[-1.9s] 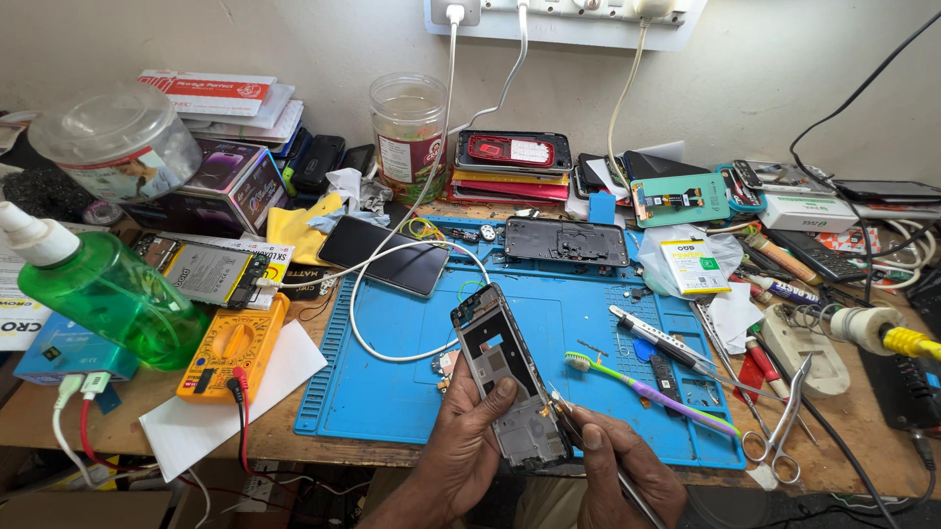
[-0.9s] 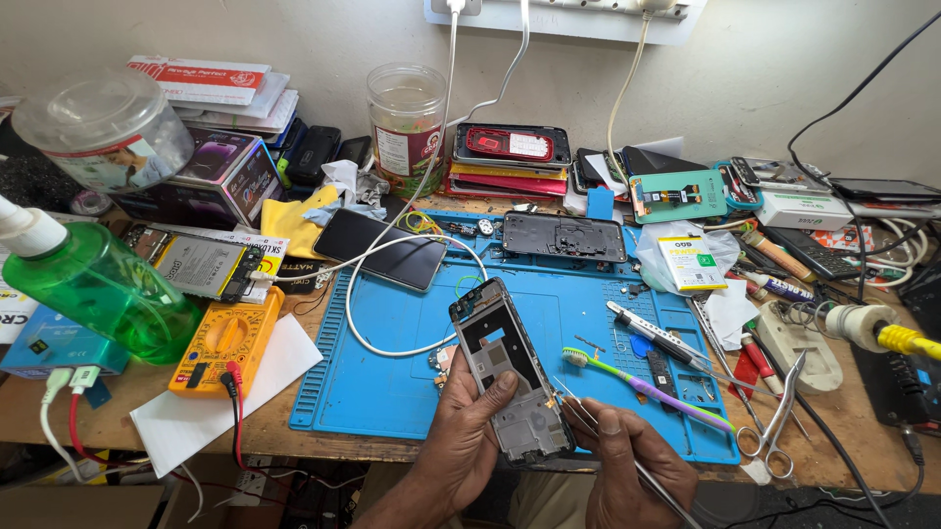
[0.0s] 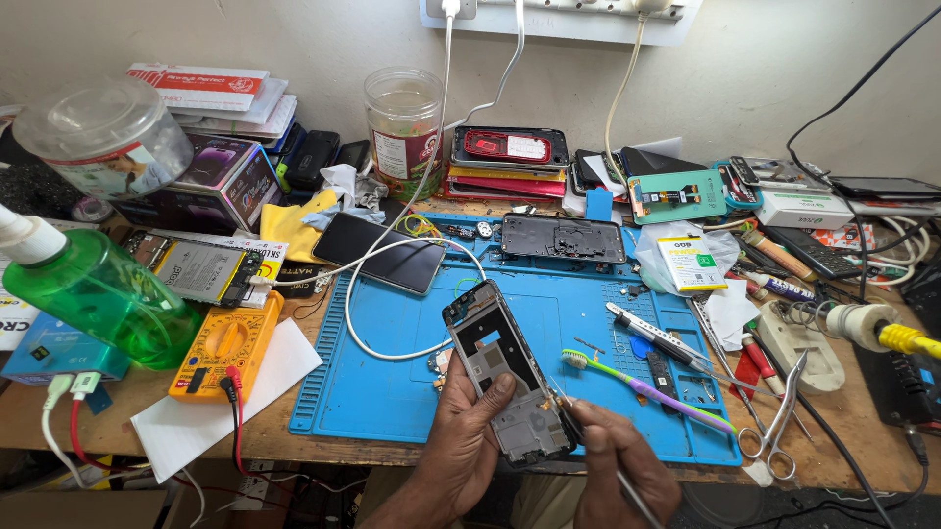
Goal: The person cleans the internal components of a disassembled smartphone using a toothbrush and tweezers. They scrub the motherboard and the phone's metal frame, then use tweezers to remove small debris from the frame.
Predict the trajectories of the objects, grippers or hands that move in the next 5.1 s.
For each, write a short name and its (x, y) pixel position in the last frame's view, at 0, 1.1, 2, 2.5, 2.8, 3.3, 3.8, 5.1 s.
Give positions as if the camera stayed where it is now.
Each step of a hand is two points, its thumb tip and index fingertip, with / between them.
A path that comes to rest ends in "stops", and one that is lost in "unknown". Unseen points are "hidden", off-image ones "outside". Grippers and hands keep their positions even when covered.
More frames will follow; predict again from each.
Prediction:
smartphone metal frame: (506, 372) (505, 373) (501, 352) (496, 345) (414, 342) (353, 440) (343, 431) (487, 400)
metal tweezers: (609, 466) (604, 461) (627, 480) (583, 472) (656, 380) (582, 376) (566, 380) (566, 380)
small phone motherboard: (440, 366) (440, 366) (440, 366) (440, 366) (440, 366) (440, 366) (430, 391) (427, 337)
left hand: (507, 377)/(493, 335) (510, 381)/(492, 337) (491, 361)/(476, 318) (484, 352)/(468, 313) (409, 356)/(389, 314) (367, 454)/(341, 440) (356, 458)/(341, 454) (428, 408)/(430, 386)
right hand: (593, 426)/(586, 409) (579, 412)/(575, 403) (590, 426)/(587, 400) (540, 415)/(544, 396) (629, 334)/(623, 312) (585, 412)/(610, 394) (440, 408)/(458, 338) (554, 422)/(534, 396)

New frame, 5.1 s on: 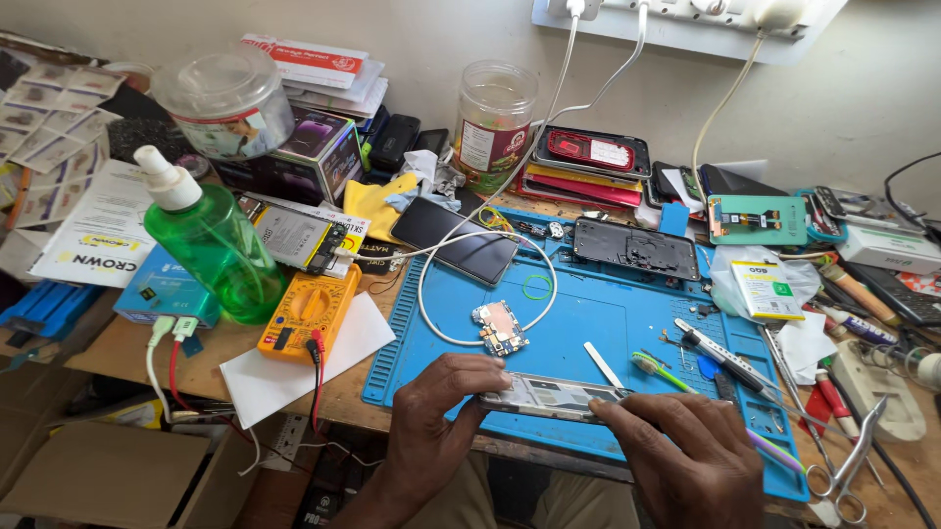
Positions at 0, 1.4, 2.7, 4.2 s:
smartphone metal frame: (556, 398) (539, 371) (594, 385) (600, 388)
metal tweezers: (726, 357) (726, 357) (698, 441) (668, 495)
left hand: (495, 398)/(504, 377) (493, 404)/(485, 398) (560, 423)/(583, 383) (561, 430)/(584, 389)
right hand: (619, 430)/(605, 401) (683, 439)/(677, 417) (646, 436)/(647, 415) (608, 450)/(613, 433)

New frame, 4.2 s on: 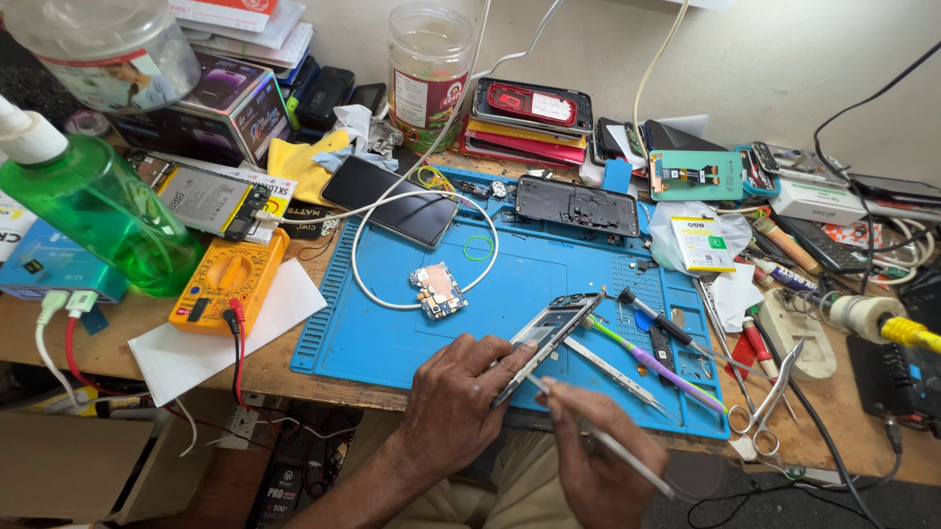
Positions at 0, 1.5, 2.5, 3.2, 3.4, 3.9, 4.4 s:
smartphone metal frame: (548, 342) (556, 318) (507, 370) (538, 325) stops
metal tweezers: (603, 438) (633, 433) (768, 386) (602, 403) (596, 392) (586, 396) (570, 401)
left hand: (511, 386)/(533, 344) (521, 378)/(540, 317) (482, 364)/(502, 343) (521, 334)/(507, 331) stops
right hand: (556, 401)/(561, 385) (603, 388)/(608, 353) (737, 350)/(699, 327) (567, 365)/(575, 345) (560, 354)/(570, 335) (546, 354)/(555, 340) (548, 354)/(557, 340)

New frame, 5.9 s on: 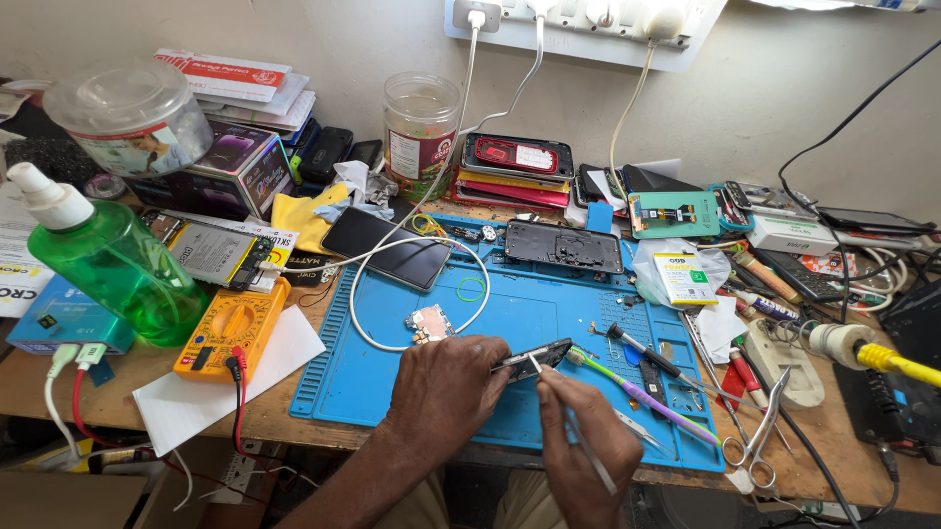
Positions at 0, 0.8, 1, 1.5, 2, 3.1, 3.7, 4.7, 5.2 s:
smartphone metal frame: (529, 360) (529, 360) (531, 361) (529, 359) (515, 384) (517, 381) (516, 382) (517, 377) (523, 378)
green and purple toothbrush: (641, 395) (641, 395) (641, 395) (641, 395) (641, 395) (613, 369) (612, 376) (602, 419) (566, 434)
metal tweezers: (575, 428) (570, 435) (569, 431) (559, 430) (696, 356) (697, 332) stops
left hand: (512, 369)/(493, 373) (512, 370)/(495, 370) (513, 372)/(493, 372) (508, 373)/(489, 373) (497, 381)/(501, 363) (500, 378)/(488, 365) (499, 378)/(486, 370) (500, 395)/(492, 384) (501, 396)/(493, 388)
right hand: (543, 387)/(550, 374) (540, 393)/(545, 378) (535, 394)/(541, 379) (525, 394)/(532, 379) (689, 360)/(698, 350) (593, 376)/(562, 347) (572, 377)/(544, 356) (557, 398)/(556, 359) (546, 399)/(540, 371)

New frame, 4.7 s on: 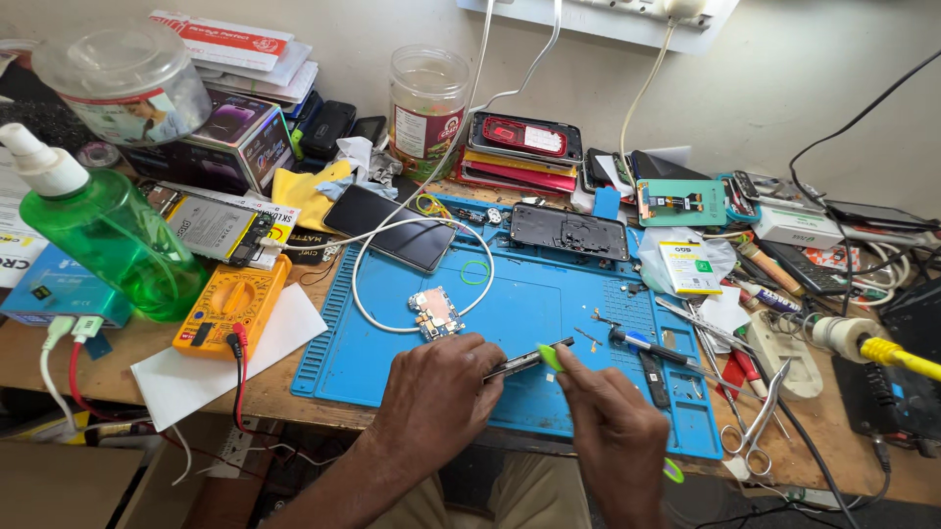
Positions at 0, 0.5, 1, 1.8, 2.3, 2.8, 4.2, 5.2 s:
smartphone metal frame: (518, 363) (524, 364) (517, 362) (514, 359) (515, 357) (520, 356) (508, 376) (499, 354)
green and purple toothbrush: (603, 407) (566, 421) (594, 409) (592, 409) (592, 409) (566, 416) (607, 377) (721, 355)
left hand: (500, 380)/(492, 368) (501, 381)/(492, 373) (502, 376)/(490, 369) (503, 374)/(489, 364) (502, 372)/(488, 366) (503, 372)/(490, 363) (491, 371)/(498, 361) (477, 366)/(476, 347)
right hand: (557, 384)/(558, 346) (545, 386)/(541, 358) (541, 382)/(536, 354) (541, 380)/(537, 348) (545, 370)/(545, 335) (541, 374)/(540, 341) (547, 385)/(537, 356) (677, 336)/(676, 306)

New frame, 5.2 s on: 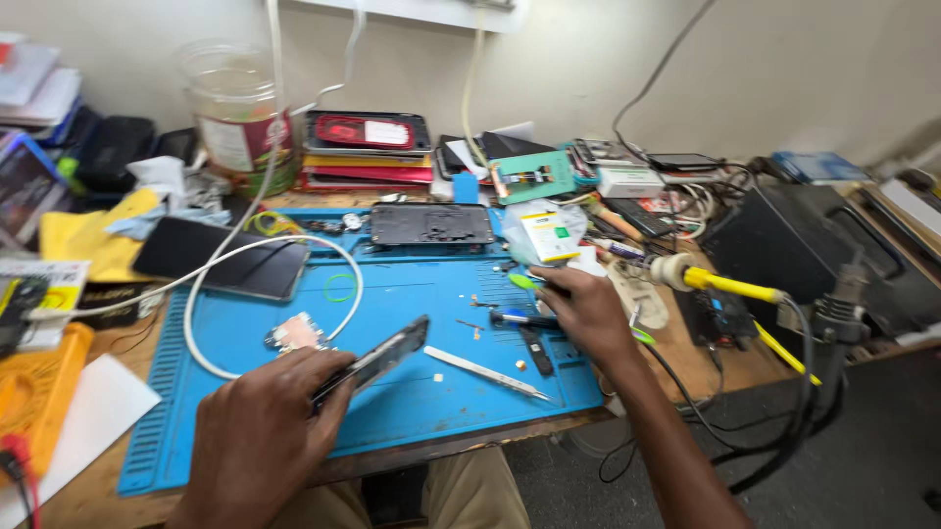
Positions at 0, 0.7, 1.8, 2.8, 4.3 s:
green and purple toothbrush: (579, 307) (547, 292) stops
metal tweezers: (487, 373) (503, 366) (425, 431) (433, 431) (418, 435)
right hand: (545, 295)/(539, 267) (528, 350)/(522, 305) (432, 389)/(430, 373) (436, 389)/(431, 373) (427, 396)/(423, 378)

